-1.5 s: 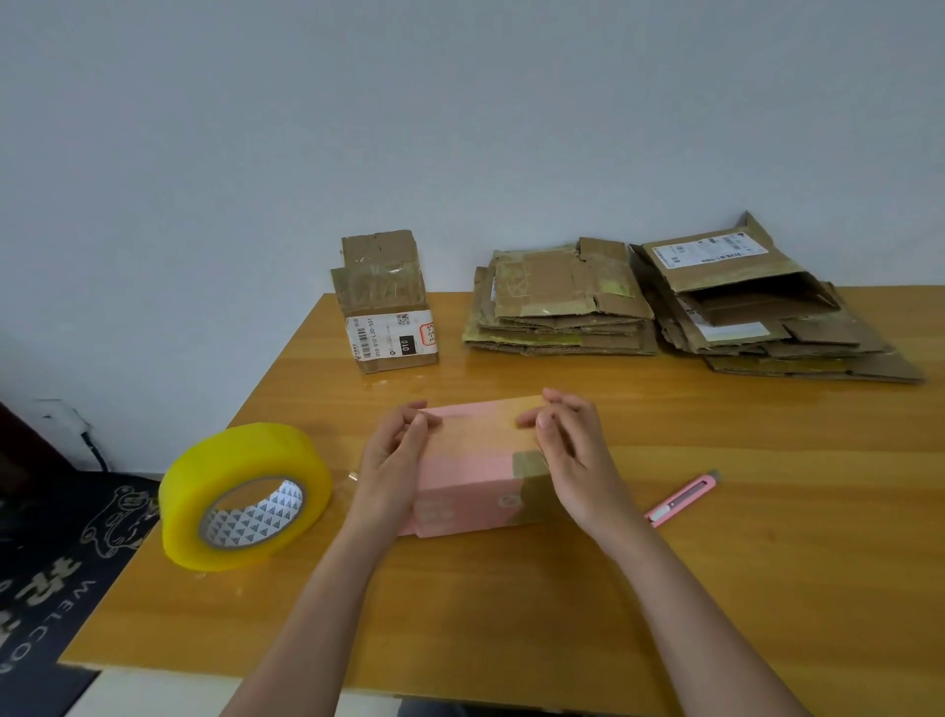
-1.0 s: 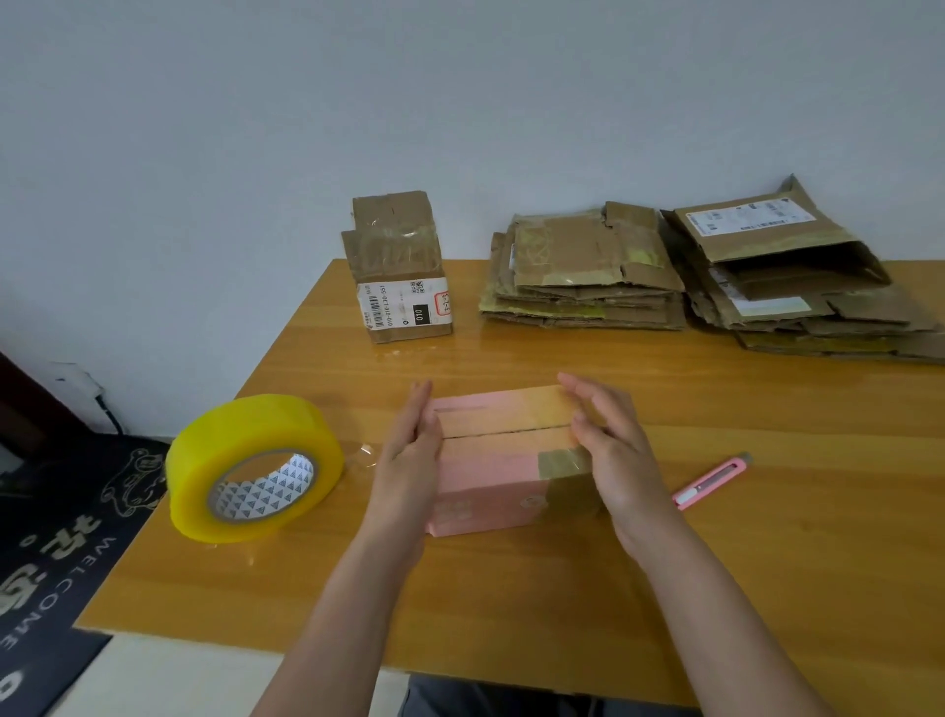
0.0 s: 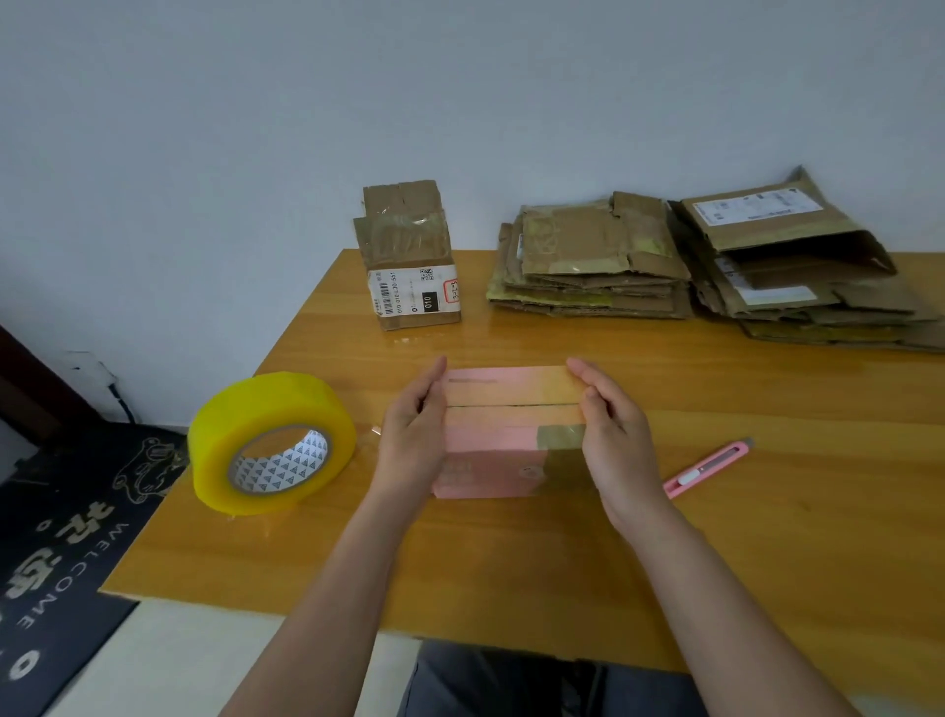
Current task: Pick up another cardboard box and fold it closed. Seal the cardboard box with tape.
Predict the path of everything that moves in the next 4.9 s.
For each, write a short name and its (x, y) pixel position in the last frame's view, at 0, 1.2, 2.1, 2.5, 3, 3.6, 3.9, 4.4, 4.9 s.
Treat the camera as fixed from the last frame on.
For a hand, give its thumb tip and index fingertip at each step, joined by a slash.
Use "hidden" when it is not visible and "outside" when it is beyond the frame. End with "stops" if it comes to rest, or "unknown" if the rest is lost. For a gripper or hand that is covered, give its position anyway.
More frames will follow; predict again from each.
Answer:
pink cardboard box: (511, 430) (530, 425) (514, 431) (514, 431) (514, 431) (514, 431) (514, 431) (515, 442) (506, 441)
yellow tape roll: (272, 444) (301, 431) (330, 260) (462, 244) (465, 296) (497, 334) (501, 335) (503, 333) (479, 333)
left hand: (439, 375)/(441, 351) (263, 443)/(275, 446) (342, 306)/(353, 299) (461, 283)/(472, 278) (433, 303)/(450, 315) (468, 337)/(450, 337) (473, 337)/(463, 337) (496, 386)/(475, 362) (447, 375)/(448, 350)
right hand: (586, 385)/(563, 356) (439, 423)/(441, 397) (468, 348)/(462, 333) (570, 318)/(557, 339) (620, 328)/(611, 344) (606, 389)/(610, 393) (593, 387)/(600, 411) (612, 397)/(593, 380) (592, 414)/(580, 389)

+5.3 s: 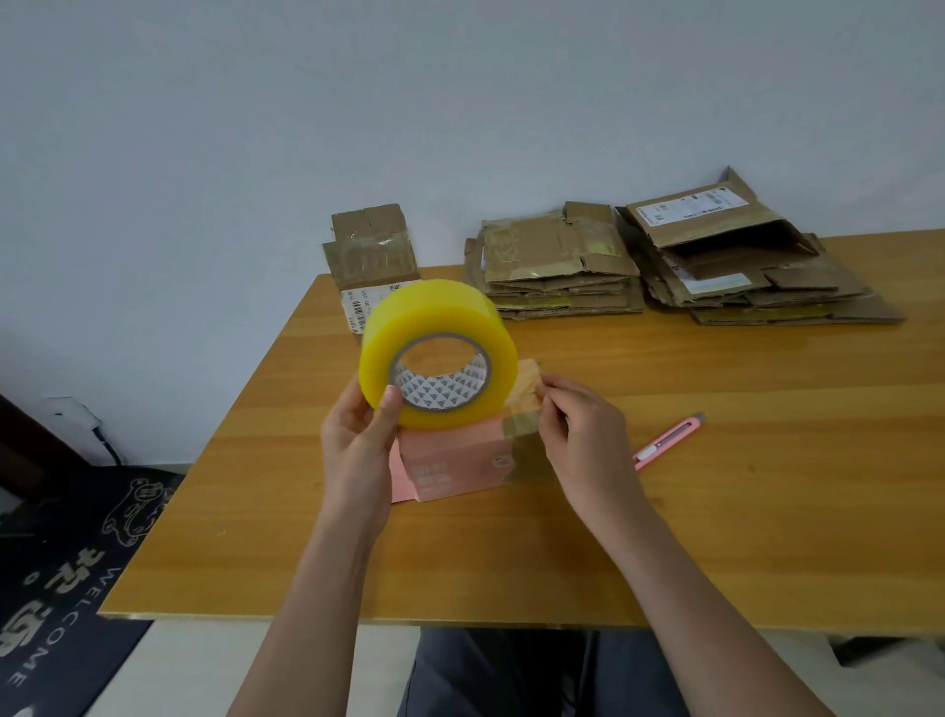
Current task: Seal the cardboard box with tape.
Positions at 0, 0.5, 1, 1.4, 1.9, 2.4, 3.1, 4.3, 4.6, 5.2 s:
pink cardboard box: (472, 444) (470, 444) (470, 439) (474, 422) (472, 422) (468, 425) (475, 417) (477, 399) (467, 399) (482, 414)
yellow tape roll: (439, 355) (429, 356) (407, 364) (389, 351) (333, 392) (328, 421) (349, 448) (355, 485) (336, 515) (355, 526)
left hand: (400, 373)/(401, 362) (405, 411)/(407, 387) (393, 414)/(381, 383) (381, 388)/(363, 364) (311, 429)/(301, 394) (310, 457)/(292, 423) (344, 427)/(340, 364) (389, 422)/(407, 401) (394, 459)/(403, 434) (414, 432)/(413, 429)
right hand: (545, 401)/(535, 381) (537, 411)/(508, 379) (492, 424)/(482, 392) (497, 413)/(489, 387) (489, 421)/(485, 387) (487, 421)/(485, 389) (503, 402)/(498, 378) (472, 379)/(460, 362) (476, 376)/(458, 363) (665, 431)/(637, 399)

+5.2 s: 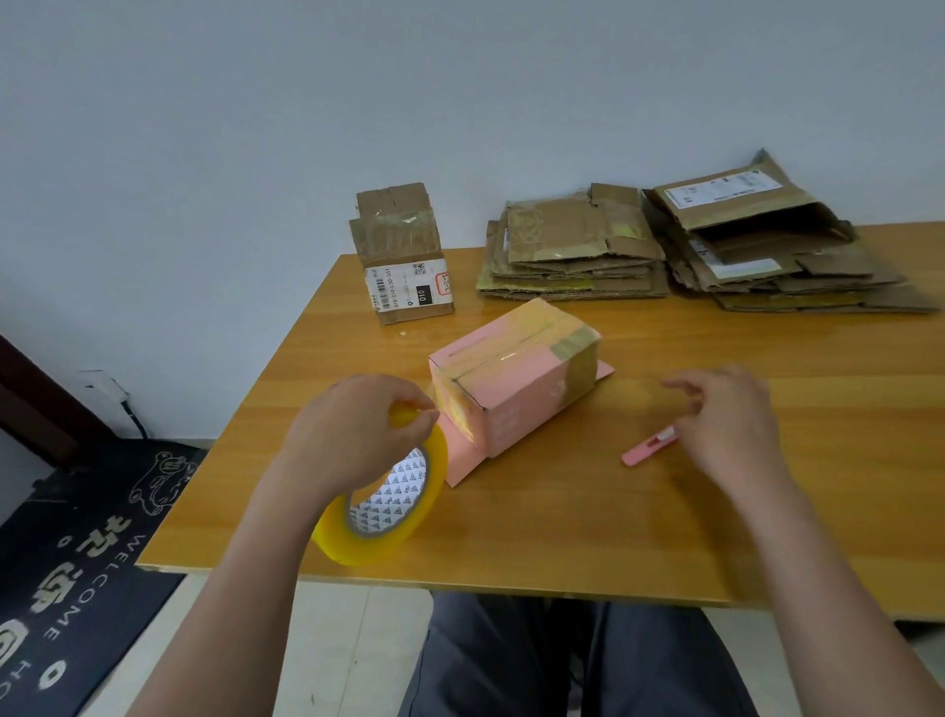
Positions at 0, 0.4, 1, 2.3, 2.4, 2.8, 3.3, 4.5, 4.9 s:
pink cardboard box: (517, 378) (517, 378) (517, 378) (476, 371) (476, 368) (460, 379) (453, 383) (428, 369) (436, 355)
yellow tape roll: (381, 491) (376, 488) (375, 498) (366, 506) (366, 502) (365, 506) (362, 506) (307, 486) (311, 517)
pink utility knife: (656, 444) (662, 445) (537, 379) (484, 383) (492, 376) (472, 393) (487, 401) (435, 378) (492, 349)
left hand: (439, 402)/(437, 401) (426, 402)/(428, 408) (432, 432)/(438, 415) (405, 429)/(417, 409) (405, 428)/(418, 408) (403, 435)/(416, 413) (391, 440)/(406, 416) (338, 390)/(349, 386) (313, 447)/(323, 417)
right hand: (689, 413)/(661, 380) (674, 430)/(657, 431) (499, 373)/(495, 356) (456, 383)/(465, 402) (462, 373)/(466, 391) (438, 392)/(449, 412) (444, 398)/(461, 414) (417, 344)/(427, 354) (469, 320)/(468, 315)

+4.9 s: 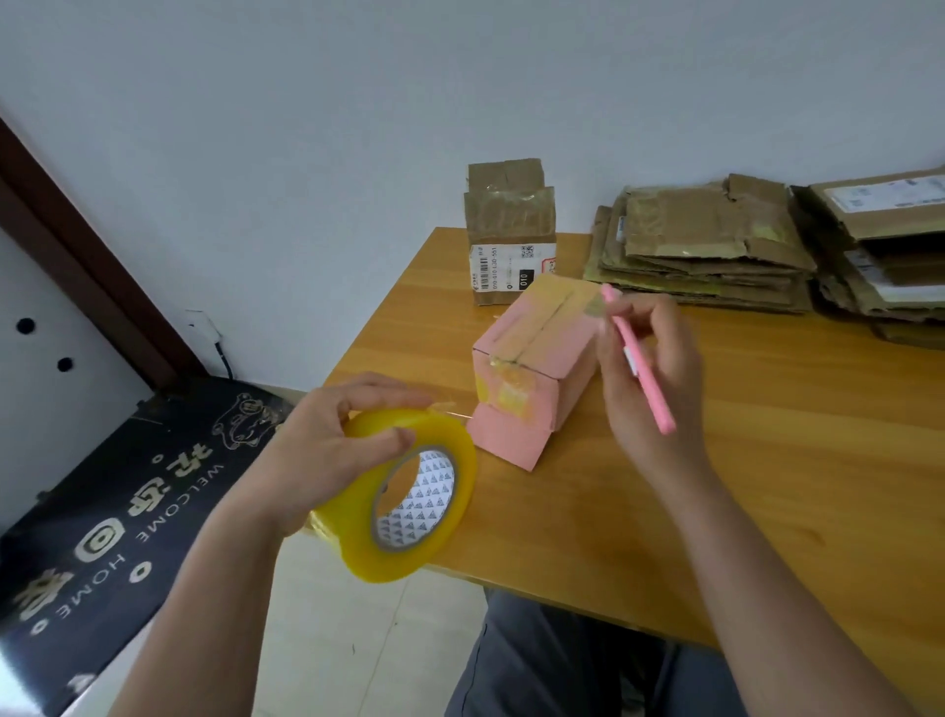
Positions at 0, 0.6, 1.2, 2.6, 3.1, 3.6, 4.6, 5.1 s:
pink cardboard box: (537, 355) (537, 355) (537, 355) (537, 355) (551, 355) (629, 363) (712, 363) (707, 367)
yellow tape roll: (396, 494) (507, 499) (528, 502) (397, 459) (430, 444) stops
pink utility knife: (638, 359) (673, 455) (694, 449) stops
left hand: (422, 433)/(438, 404) (553, 458)/(574, 421) (603, 492)/(597, 393) (472, 439)/(487, 397) (518, 344)/(503, 371) (586, 324)/(574, 325) (634, 332)/(646, 342) (637, 344)/(644, 358)
right hand: (605, 321)/(604, 315) (682, 421)/(664, 405) (596, 415)/(595, 441) (540, 470)/(595, 424) (631, 314)/(652, 292) (734, 301)/(712, 322) (835, 338)/(828, 348) (825, 336)/(820, 346)

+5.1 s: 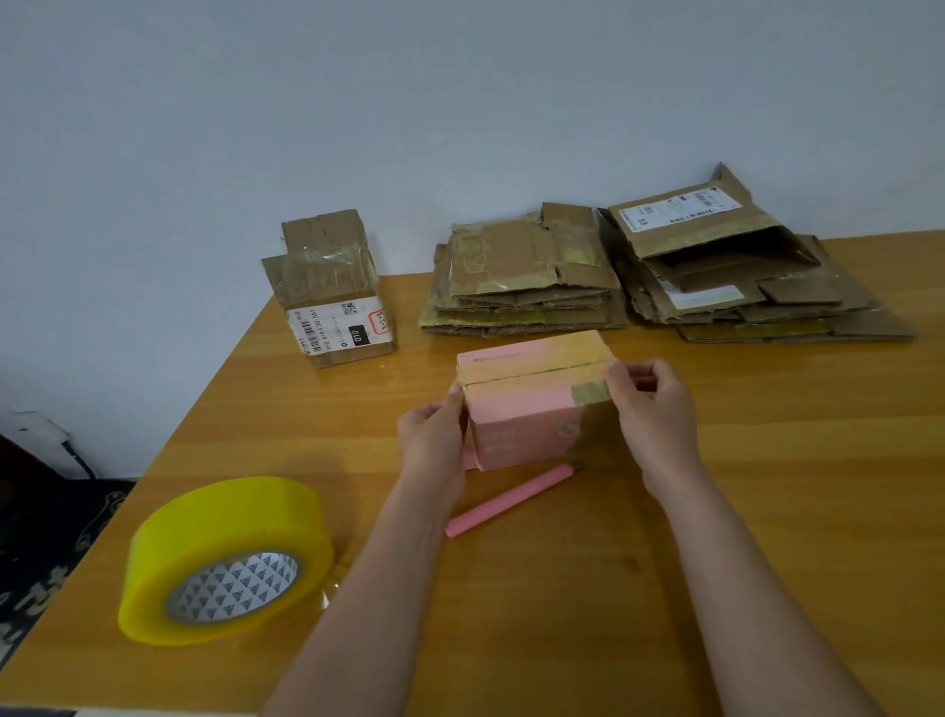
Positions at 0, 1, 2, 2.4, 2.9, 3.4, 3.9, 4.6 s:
pink cardboard box: (537, 398) (539, 395) (549, 399) (549, 402) (551, 409) (546, 419) (509, 353) (397, 345)
left hand: (457, 392)/(468, 404) (465, 387)/(472, 367) (499, 363)/(480, 380) (502, 361)/(478, 387) (464, 378)/(482, 408) (466, 418)/(461, 401) (419, 354)/(399, 347) (267, 332)/(288, 321)
right hand: (615, 358)/(618, 366) (630, 353)/(613, 379) (599, 355)/(619, 381) (582, 359)/(625, 376) (650, 372)/(631, 408) (634, 410)/(633, 389) (591, 389)/(619, 329) (467, 359)/(464, 325)

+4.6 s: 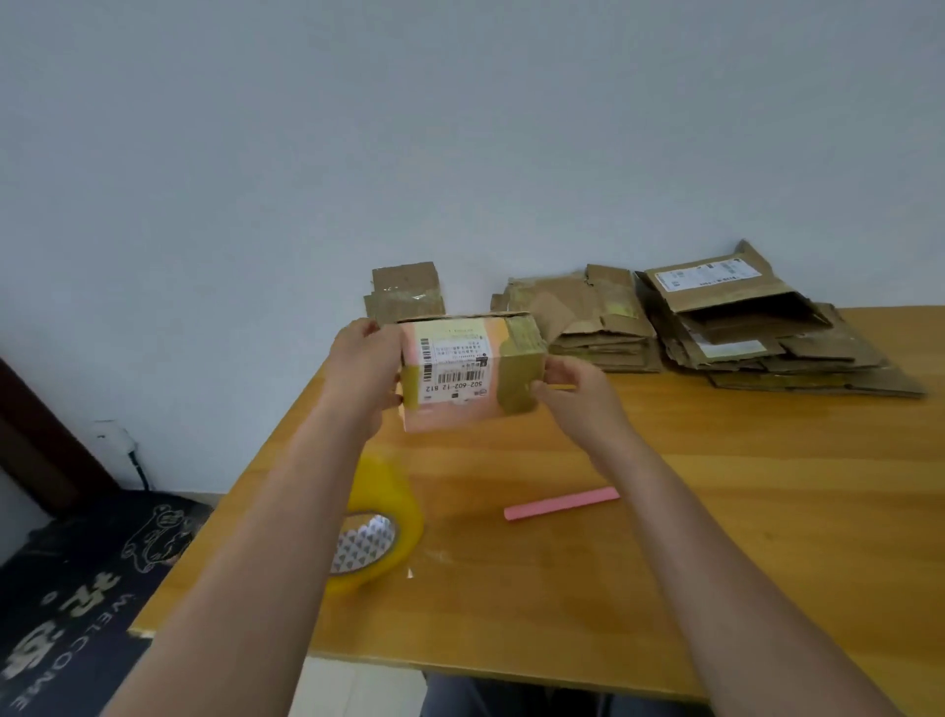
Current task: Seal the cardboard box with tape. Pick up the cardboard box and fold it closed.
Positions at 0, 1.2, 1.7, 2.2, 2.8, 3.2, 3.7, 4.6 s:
pink cardboard box: (470, 370) (330, 386) stops
small brown cardboard box: (579, 302) (579, 302) (566, 297) (562, 306) (553, 389) (528, 392) (537, 390) (554, 402)
left hand: (394, 345)/(407, 339) (471, 322)/(439, 298) (535, 360)/(510, 342) (567, 341)/(516, 306) (551, 410)/(522, 393) (520, 405)/(493, 376) (527, 397)/(513, 388) (534, 393)/(507, 355)
right hand: (536, 378)/(532, 353) (565, 358)/(558, 343) (615, 354)/(606, 317) (601, 324)/(625, 268) (569, 403)/(605, 316) (564, 382)/(561, 335) (584, 361)/(577, 332) (607, 381)/(608, 375)

